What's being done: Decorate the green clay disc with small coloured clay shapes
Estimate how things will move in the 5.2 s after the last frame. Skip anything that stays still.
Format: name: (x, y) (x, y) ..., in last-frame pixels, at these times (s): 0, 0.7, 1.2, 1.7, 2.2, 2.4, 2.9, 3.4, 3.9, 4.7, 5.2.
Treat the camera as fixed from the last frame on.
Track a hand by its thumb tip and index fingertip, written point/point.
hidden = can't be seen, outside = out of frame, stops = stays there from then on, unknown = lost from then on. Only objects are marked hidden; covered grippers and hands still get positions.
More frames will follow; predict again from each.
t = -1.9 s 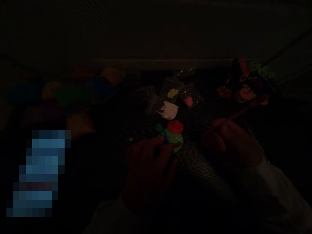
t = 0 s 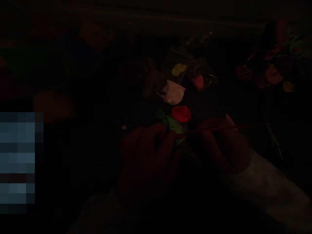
thin pink modelling stick: (227, 129) (243, 124) (225, 131) (225, 135) (236, 129) (229, 130) (227, 130) (231, 131) (238, 131) (229, 131) (259, 110)
right hand: (202, 135)/(195, 135) (210, 133)/(204, 131) (203, 138)/(197, 136) (199, 139)/(194, 137) (205, 136)/(204, 134) (202, 137)/(199, 136) (202, 138)/(200, 135) (203, 137)/(201, 136) (205, 138)/(202, 137) (203, 138)/(201, 137) (226, 119)/(224, 114)

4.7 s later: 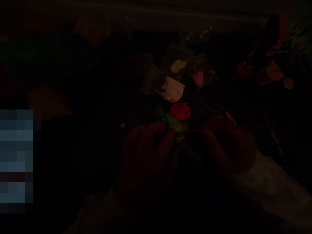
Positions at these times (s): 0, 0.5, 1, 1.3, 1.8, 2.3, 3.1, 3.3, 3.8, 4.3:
thin pink modelling stick: (229, 129) (260, 107) (228, 100) (221, 99) (209, 106) (208, 106) (209, 107) stops
left hand: (173, 150)/(173, 133) (168, 149)/(169, 131) (162, 149)/(156, 131) (170, 151)/(157, 123) (127, 141)/(120, 129) (141, 145)/(143, 140) (115, 139)/(112, 127) (119, 139)/(114, 122) (109, 135)/(108, 121) (112, 131)/(110, 119)
right hand: (203, 135)/(201, 134) (227, 117)/(225, 112) (220, 113)/(219, 104) (216, 112)/(211, 103) (210, 114)/(206, 106) (209, 116)/(204, 109) (209, 117)/(205, 109) stops

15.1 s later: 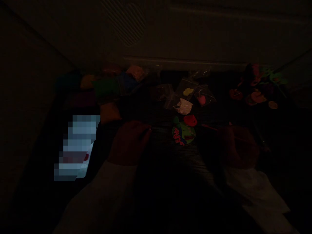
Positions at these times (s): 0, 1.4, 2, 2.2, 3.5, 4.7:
thin pink modelling stick: (229, 133) (211, 122) (210, 121) (210, 122) (210, 123) (209, 120)
left hand: (151, 131)/(151, 127) (142, 127)/(140, 125) (141, 127)/(143, 123) (144, 129)/(143, 128) (186, 121)/(185, 118) (186, 114)/(186, 112)
right hand: (225, 133)/(220, 132) (208, 132)/(208, 121) (208, 133)/(208, 121) (209, 132)/(208, 121) (208, 132)/(205, 122) (208, 131)/(205, 121)

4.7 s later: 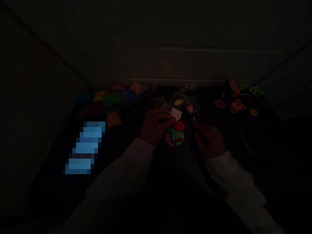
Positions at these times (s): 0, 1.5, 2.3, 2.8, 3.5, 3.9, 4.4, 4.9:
thin pink modelling stick: (197, 126) (198, 127) (198, 134) (198, 142) (198, 142) (198, 142) hidden hidden
small white clay piece: hidden hidden (184, 134) (175, 162) (175, 165) (175, 165) (190, 136) (187, 120)
left hand: (174, 120)/(174, 119) (188, 119)/(189, 118) (182, 137)/(181, 132) (173, 159)/(173, 156) (171, 166)/(173, 163) (171, 166)/(173, 161) (161, 154)/(163, 149) (149, 149)/(152, 145)
right hand: (196, 135)/(194, 127) (197, 132)/(194, 125) (187, 138)/(185, 133) (178, 171)/(177, 163) (179, 171)/(178, 167) (179, 171)/(179, 165) (192, 139)/(191, 136) (189, 122)/(187, 119)

